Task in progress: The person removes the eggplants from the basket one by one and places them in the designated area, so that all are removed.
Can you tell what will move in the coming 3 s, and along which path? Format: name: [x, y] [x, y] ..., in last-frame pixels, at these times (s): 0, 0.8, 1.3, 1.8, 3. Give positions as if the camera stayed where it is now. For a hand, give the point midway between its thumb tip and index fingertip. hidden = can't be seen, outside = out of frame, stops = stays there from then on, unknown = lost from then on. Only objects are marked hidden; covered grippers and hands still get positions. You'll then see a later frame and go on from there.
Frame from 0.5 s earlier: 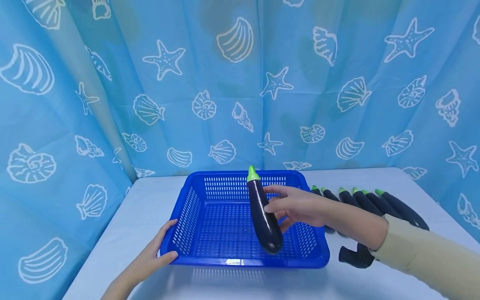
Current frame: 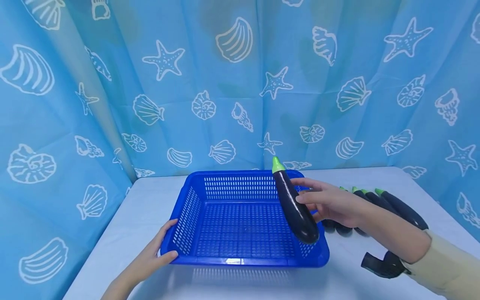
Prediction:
dark purple eggplant with green stem: [294, 203] [325, 203] [363, 188] [400, 181] [416, 198]
right hand: [293, 186] [326, 187] [361, 177] [397, 173] [421, 200]

